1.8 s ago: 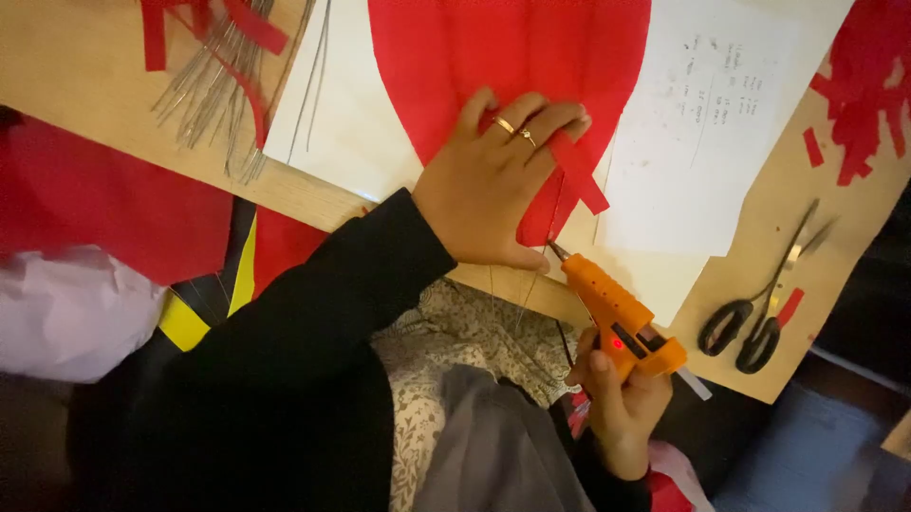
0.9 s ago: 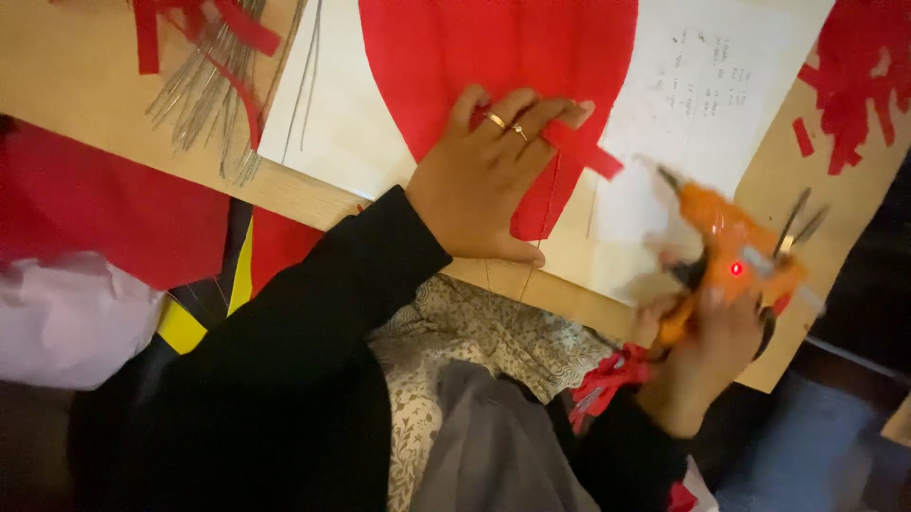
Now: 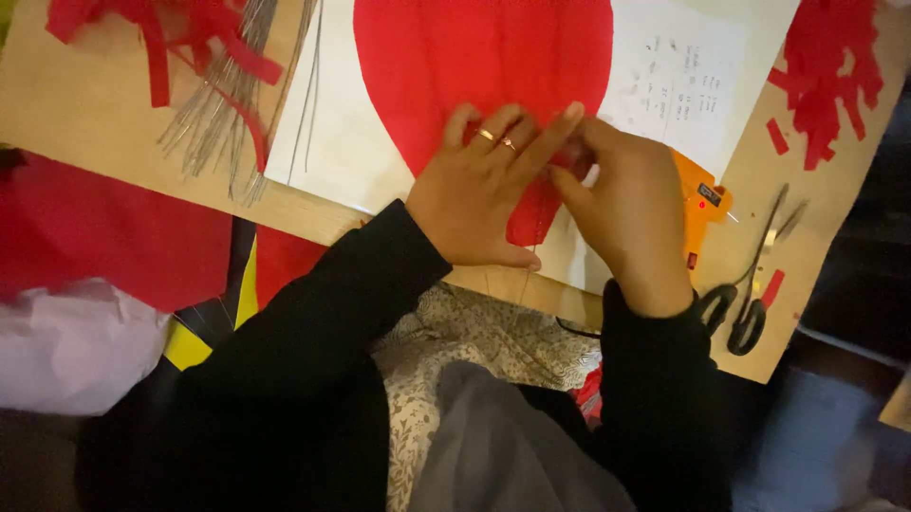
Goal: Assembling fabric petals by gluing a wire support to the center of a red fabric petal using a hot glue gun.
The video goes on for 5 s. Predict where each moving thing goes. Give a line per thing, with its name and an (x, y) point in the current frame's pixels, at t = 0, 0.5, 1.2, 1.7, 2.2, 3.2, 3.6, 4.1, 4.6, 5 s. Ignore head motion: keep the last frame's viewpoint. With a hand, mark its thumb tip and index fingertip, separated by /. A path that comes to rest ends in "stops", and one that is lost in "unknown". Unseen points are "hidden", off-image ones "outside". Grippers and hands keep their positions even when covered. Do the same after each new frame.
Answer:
narrow red fabric strip: (564, 156) (559, 216) (558, 228) (544, 214) (543, 218) (542, 234) (541, 238) stops
left hand: (539, 274)/(572, 113) (539, 272)/(566, 112) (537, 268)/(563, 123) (539, 255)/(551, 143) (549, 251)/(551, 142) (543, 265)/(554, 141) (545, 268)/(556, 137) (539, 275)/(567, 126) (539, 275)/(566, 127) (547, 270)/(550, 141)
right hand: (560, 168)/(560, 161) (564, 228)/(571, 237) (560, 224)/(561, 220) (533, 252)/(541, 244) (519, 266)/(537, 249) (568, 219)/(551, 203) (563, 192)/(550, 181) (594, 179)/(559, 175) (572, 155)/(566, 140) (557, 222)/(543, 205)

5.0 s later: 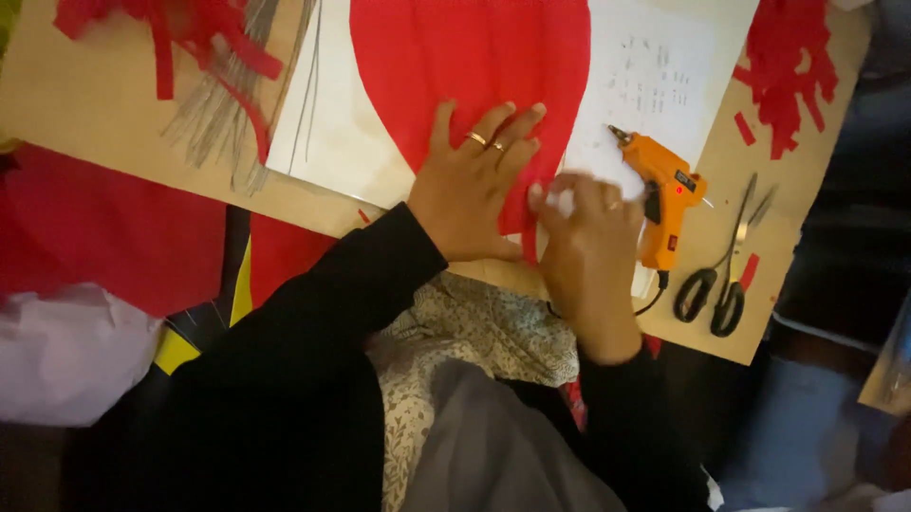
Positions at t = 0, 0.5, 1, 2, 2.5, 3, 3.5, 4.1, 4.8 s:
large red fabric petal with wire ribs: (470, 64) (470, 64) (470, 64) (470, 64) (470, 64) (470, 64) (470, 64) (486, 86) (491, 96)
narrow red fabric strip: (531, 222) (540, 244) (540, 244) (540, 244) hidden hidden hidden hidden hidden
black-handled scissors: (730, 259) (730, 259) (730, 259) (730, 259) (732, 263) (789, 343) (735, 318) (593, 290) (595, 275)
left hand: (536, 258)/(536, 135) (512, 220)/(540, 132) (531, 230)/(544, 150) (503, 309)/(523, 234) (517, 304)/(519, 250) (484, 247)/(497, 277) (492, 262)/(500, 270) (521, 208)/(508, 230) (514, 208)/(510, 211)
right hand: (544, 210)/(531, 194) (612, 288)/(576, 258) (617, 291)/(586, 269) (713, 317)/(745, 303) (696, 301)/(747, 281) (758, 386)/(771, 311) (665, 363)/(738, 308) (613, 337)/(615, 279) (619, 310)/(599, 261)

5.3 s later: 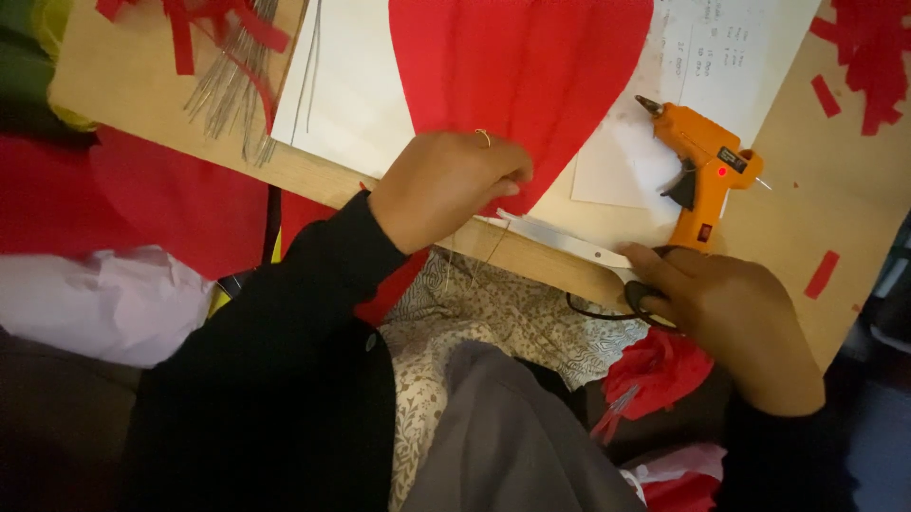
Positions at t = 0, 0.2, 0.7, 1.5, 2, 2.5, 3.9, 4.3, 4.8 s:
large red fabric petal with wire ribs: (517, 68) (515, 68) (515, 65) (515, 62) (515, 62) (515, 62) outside outside outside
black-handled scissors: (615, 263) (614, 262) (618, 264) (630, 264) (834, 368) (634, 314) (822, 165) stops
white handwritten paper note: (679, 82) (679, 82) (679, 82) (679, 82) (679, 82) (679, 82) (679, 82) (642, 90) (650, 61)
left hand: (517, 181)/(510, 186) (515, 180)/(517, 176) (521, 185)/(527, 184) (521, 169)/(530, 158) (452, 222)/(485, 210) (545, 335)/(535, 325) outside outside outside
right hand: (643, 296)/(620, 246) (644, 297)/(621, 243) (650, 312)/(626, 245) (659, 310)/(638, 245) (895, 386)/(864, 350) (537, 341)/(571, 326) (621, 197)/(633, 153) (639, 21)/(661, 25) outside

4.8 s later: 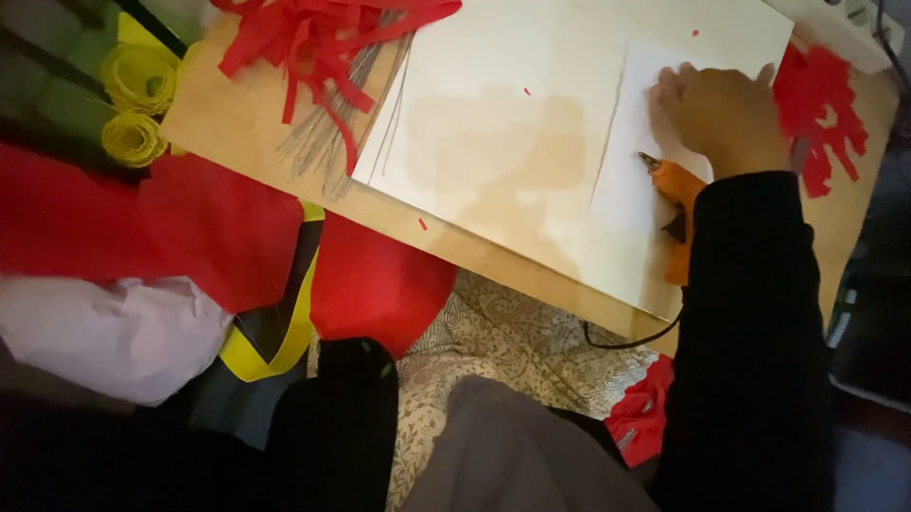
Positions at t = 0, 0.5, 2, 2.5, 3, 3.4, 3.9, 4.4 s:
large red fabric petal with wire ribs: (502, 59) (562, 63) (622, 139) (564, 155) (70, 204) (100, 184) (71, 167) (207, 130)
white handwritten paper note: (643, 135) (712, 130) (712, 130) (712, 130) (712, 130) (599, 185) (673, 129) (711, 94)
left hand: (2, 240)/(35, 214) (292, 187)/(306, 150) (4, 113)/(47, 74) (490, 269)/(497, 252) (27, 264)/(6, 219) (144, 234)/(118, 214) (33, 264)/outside (158, 225)/(113, 259)
right hand: (667, 81)/(671, 81) (564, 241)/(550, 231) (537, 317)/(532, 324) (508, 329)/(506, 316) (820, 353)/(818, 370) (519, 286)/(541, 218) (537, 125)/(617, 74) (391, 219)/(445, 225)

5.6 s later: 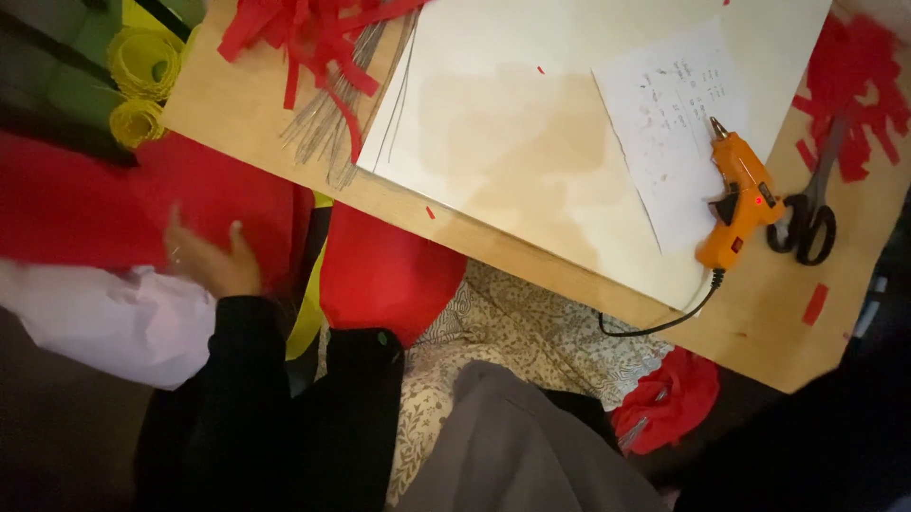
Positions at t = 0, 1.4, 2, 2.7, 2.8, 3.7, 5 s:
large red fabric petal with wire ribs: (214, 206) (207, 230) stops
small plain red fabric petal: (389, 273) (395, 279) (380, 276) (351, 273) (323, 289) (553, 129) (552, 120)
left hand: (235, 227)/(182, 207) (363, 276)/(332, 251) (327, 280)/(304, 273) (293, 270)/(283, 284) (268, 271)/(239, 306) (482, 91)/(481, 4) (521, 217)/(541, 160)
right hand: (659, 187)/(659, 176) (613, 198)/(666, 140) (473, 158)/(520, 71) (413, 276)/(403, 222) (425, 278)/(410, 228) (641, 199)/(618, 151) (751, 296)/(881, 260)

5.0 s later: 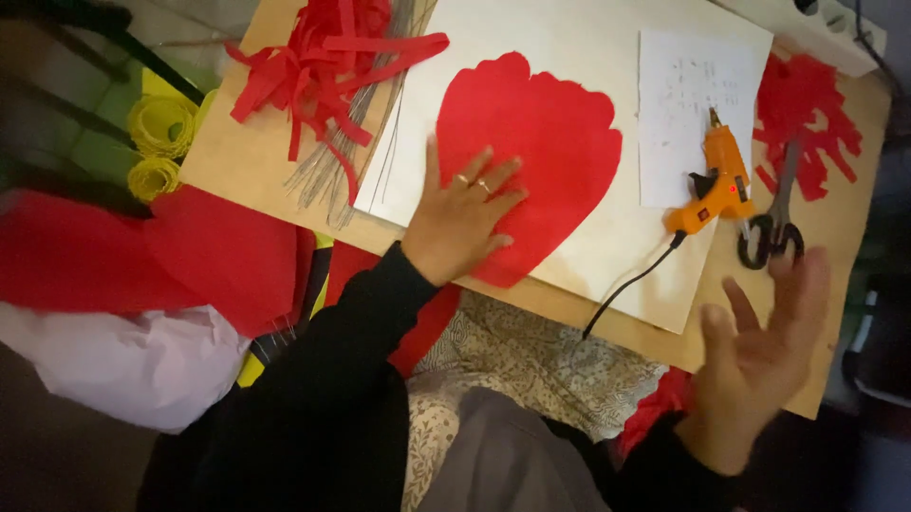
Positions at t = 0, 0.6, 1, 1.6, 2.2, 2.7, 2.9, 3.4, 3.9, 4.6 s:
thin metal wire: hidden hidden hidden (331, 129) (469, 183) (596, 233) (595, 219) (609, 180) (638, 193) (638, 214)
left hand: (509, 244)/(523, 192) (407, 166)/(381, 161) (356, 162)/(345, 162) (295, 179)/(279, 183) (305, 294)/(308, 307) (526, 314)/(517, 314) (528, 315)/(522, 312) (524, 321)/(518, 315) (525, 353)/(521, 347) (515, 383)/(510, 384)
right hand: (715, 301)/(820, 261) (764, 363)/(829, 339) (760, 366)/(816, 343) (739, 358)/(766, 336) (532, 368)/(515, 344) (539, 287)/(542, 273) (537, 285)/(539, 275) (535, 282)/(540, 279) (587, 239)/(595, 231) (662, 169)/(665, 170)

